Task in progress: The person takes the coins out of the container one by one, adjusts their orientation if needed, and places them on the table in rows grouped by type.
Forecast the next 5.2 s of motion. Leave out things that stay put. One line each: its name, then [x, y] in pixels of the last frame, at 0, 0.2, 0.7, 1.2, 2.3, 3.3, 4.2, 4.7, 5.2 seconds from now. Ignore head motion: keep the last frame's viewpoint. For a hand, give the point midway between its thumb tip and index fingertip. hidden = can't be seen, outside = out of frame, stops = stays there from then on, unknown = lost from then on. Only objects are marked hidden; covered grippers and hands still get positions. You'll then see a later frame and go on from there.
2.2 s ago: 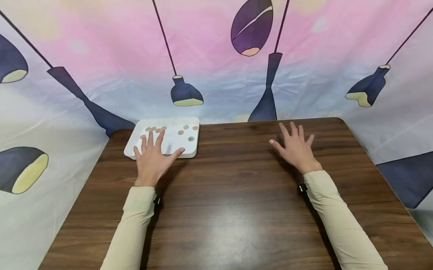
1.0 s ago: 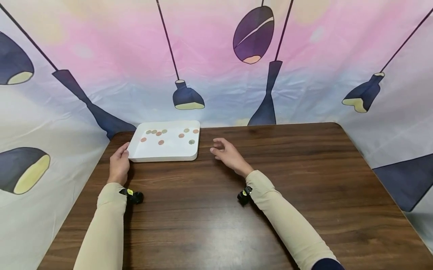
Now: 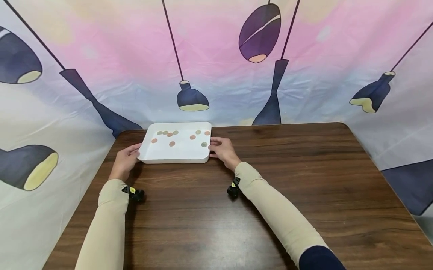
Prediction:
white plastic tray: [176, 143] [181, 142] [193, 141] [205, 141] [230, 141] [244, 140] [240, 141] stops
copper coin: [172, 144] [176, 143] [188, 142] [198, 142] [222, 143] [236, 142] [232, 142] stops
silver coin: [175, 133] [179, 132] [189, 131] [200, 131] [223, 131] [235, 131] [232, 131] stops
silver coin: [165, 133] [169, 132] [179, 131] [189, 131] [212, 131] [224, 130] [221, 131] stops
left hand: [134, 147] [138, 148] [151, 148] [162, 148] [188, 148] [203, 148] [197, 141] [188, 137] unknown
right hand: [203, 143] [209, 141] [221, 141] [234, 141] [260, 142] [275, 141] [278, 137] [287, 130] [285, 126]

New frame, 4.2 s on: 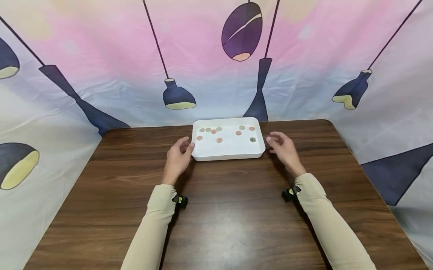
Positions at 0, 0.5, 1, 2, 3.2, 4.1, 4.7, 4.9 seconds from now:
left hand: [184, 140] [174, 136] unknown
right hand: [264, 135] [272, 127] [271, 124] [270, 126] [258, 127] [256, 131] stops

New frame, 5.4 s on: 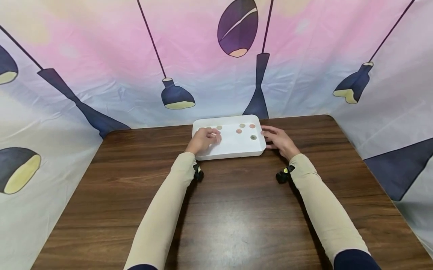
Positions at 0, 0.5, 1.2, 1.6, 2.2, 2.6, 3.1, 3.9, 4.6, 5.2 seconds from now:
copper coin: [219, 138] [216, 134] [193, 144] [185, 151] [182, 160] [181, 167] [183, 171] stops
left hand: [215, 136] [212, 133] [189, 144] [181, 152] [175, 160] [175, 166] [176, 171] [181, 148] [205, 124] [215, 128]

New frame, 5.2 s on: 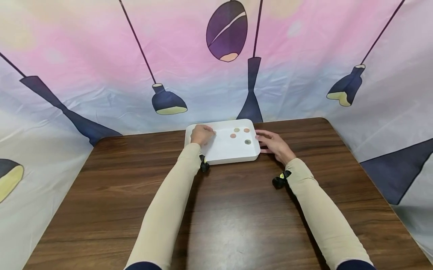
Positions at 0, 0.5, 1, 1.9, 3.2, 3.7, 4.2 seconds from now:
silver coin: [215, 137] [217, 141] [216, 142] [215, 143] [199, 149] [191, 162] [190, 173]
left hand: [209, 132] [212, 141] [211, 142] [211, 143] [194, 150] [186, 164] [185, 174]

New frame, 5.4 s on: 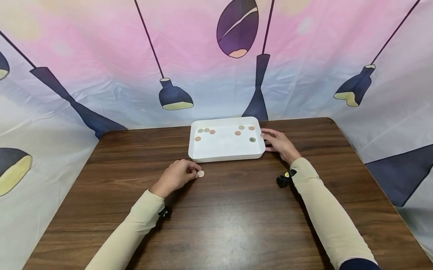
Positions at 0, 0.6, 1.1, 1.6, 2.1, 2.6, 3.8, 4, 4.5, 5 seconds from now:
silver coin: [207, 130] [207, 130] [207, 130] [207, 130] [209, 131] [220, 139] stops
left hand: [193, 173] [194, 173] [198, 146] [203, 130] [200, 132] [211, 136] [217, 138] stops

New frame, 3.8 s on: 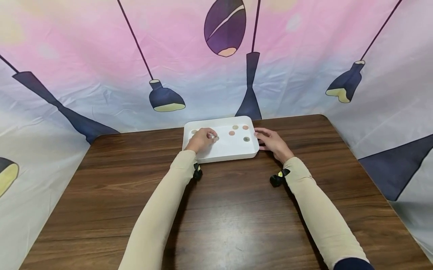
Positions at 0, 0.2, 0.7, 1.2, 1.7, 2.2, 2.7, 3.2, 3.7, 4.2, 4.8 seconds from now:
silver coin: [216, 139] [216, 139] [216, 139] [214, 138] [216, 140] [213, 141] [209, 145] [207, 157] [213, 168] [202, 176] [171, 192]
left hand: [211, 139] [210, 139] [209, 139] [209, 140] [211, 139] [208, 142] [205, 147] [203, 159] [208, 168] [196, 177] [164, 194]

